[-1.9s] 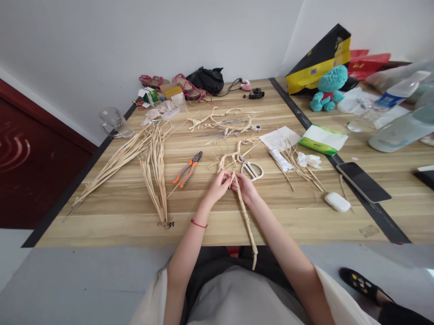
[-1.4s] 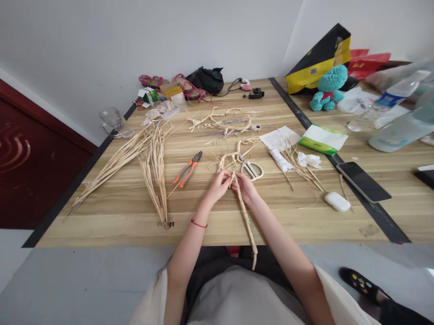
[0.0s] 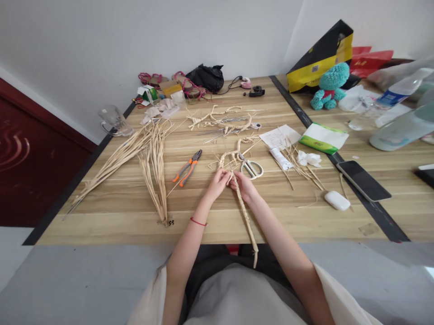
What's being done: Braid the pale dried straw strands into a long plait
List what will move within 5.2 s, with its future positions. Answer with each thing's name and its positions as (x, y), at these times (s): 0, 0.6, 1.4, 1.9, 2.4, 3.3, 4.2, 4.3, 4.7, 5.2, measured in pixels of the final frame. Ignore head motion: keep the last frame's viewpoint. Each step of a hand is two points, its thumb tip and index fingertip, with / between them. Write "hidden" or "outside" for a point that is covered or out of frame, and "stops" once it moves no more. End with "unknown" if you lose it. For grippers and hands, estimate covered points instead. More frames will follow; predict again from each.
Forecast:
left hand: (232, 173)/(230, 177) (231, 175)/(229, 182) (231, 176)/(230, 185) (231, 179)/(233, 187) (231, 182)/(229, 188) (230, 185)/(231, 187) (232, 178)/(229, 187) stops

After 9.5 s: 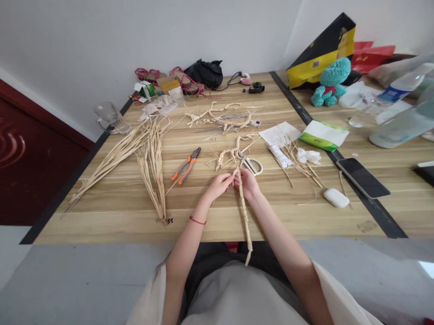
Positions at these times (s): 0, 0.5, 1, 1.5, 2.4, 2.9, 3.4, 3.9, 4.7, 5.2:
left hand: (235, 177)/(233, 186) (232, 177)/(230, 187) (235, 175)/(232, 184) (233, 175)/(231, 184) (228, 171)/(230, 175) (234, 174)/(230, 174) stops

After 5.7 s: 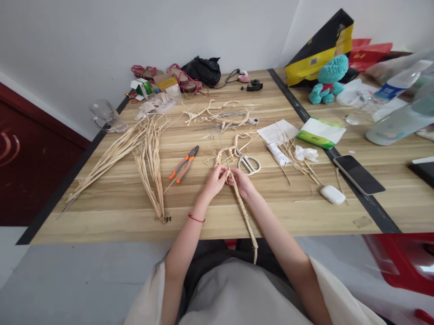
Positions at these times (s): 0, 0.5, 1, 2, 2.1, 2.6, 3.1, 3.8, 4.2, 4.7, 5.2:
left hand: (230, 172)/(229, 174) (229, 172)/(229, 173) (229, 172)/(229, 174) (230, 172)/(229, 173) (230, 172)/(229, 170) (229, 173)/(229, 171) (228, 171)/(227, 172) (225, 169)/(221, 169) stops

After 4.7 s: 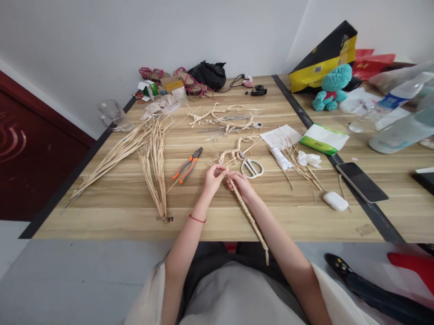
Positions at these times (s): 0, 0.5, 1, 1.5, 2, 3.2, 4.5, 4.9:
long braided straw plait: (238, 196) (237, 196) (238, 197) (237, 196) (237, 196) (236, 195) (226, 195) (228, 195)
left hand: (228, 171)/(225, 170) (228, 171)/(225, 170) (228, 172)/(226, 171) (228, 172)/(226, 172) (228, 172)/(227, 173) (228, 172)/(220, 162) stops
right hand: (228, 174)/(228, 177) (228, 174)/(227, 179) (227, 174)/(227, 179) (227, 174)/(227, 181) (227, 174)/(226, 181) (226, 175)/(227, 180) (221, 181)/(217, 177) (220, 181)/(216, 174)

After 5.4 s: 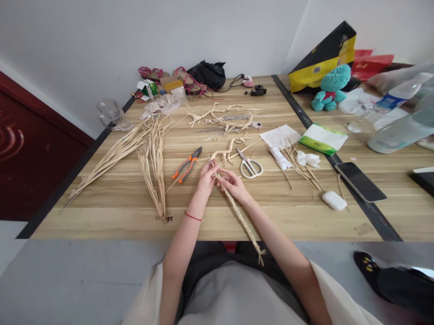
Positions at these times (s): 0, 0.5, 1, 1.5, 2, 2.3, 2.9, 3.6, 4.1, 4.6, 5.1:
left hand: (219, 167)/(216, 162) (217, 168)/(215, 166) (215, 167)/(214, 166) (213, 167)/(214, 165) (211, 167)/(213, 165) (210, 166)/(212, 165) (215, 166)/(214, 166) (221, 171)/(220, 159) (223, 171)/(221, 163) (214, 169)/(214, 166) (218, 166)/(219, 159)
right hand: (220, 181)/(217, 170) (217, 185)/(215, 174) (217, 185)/(215, 174) (217, 185)/(214, 174) (217, 185)/(214, 175) (217, 185)/(214, 176) (217, 185)/(213, 176) (225, 177)/(222, 168) (224, 179)/(221, 172) (220, 186)/(215, 180) (226, 175)/(224, 168)

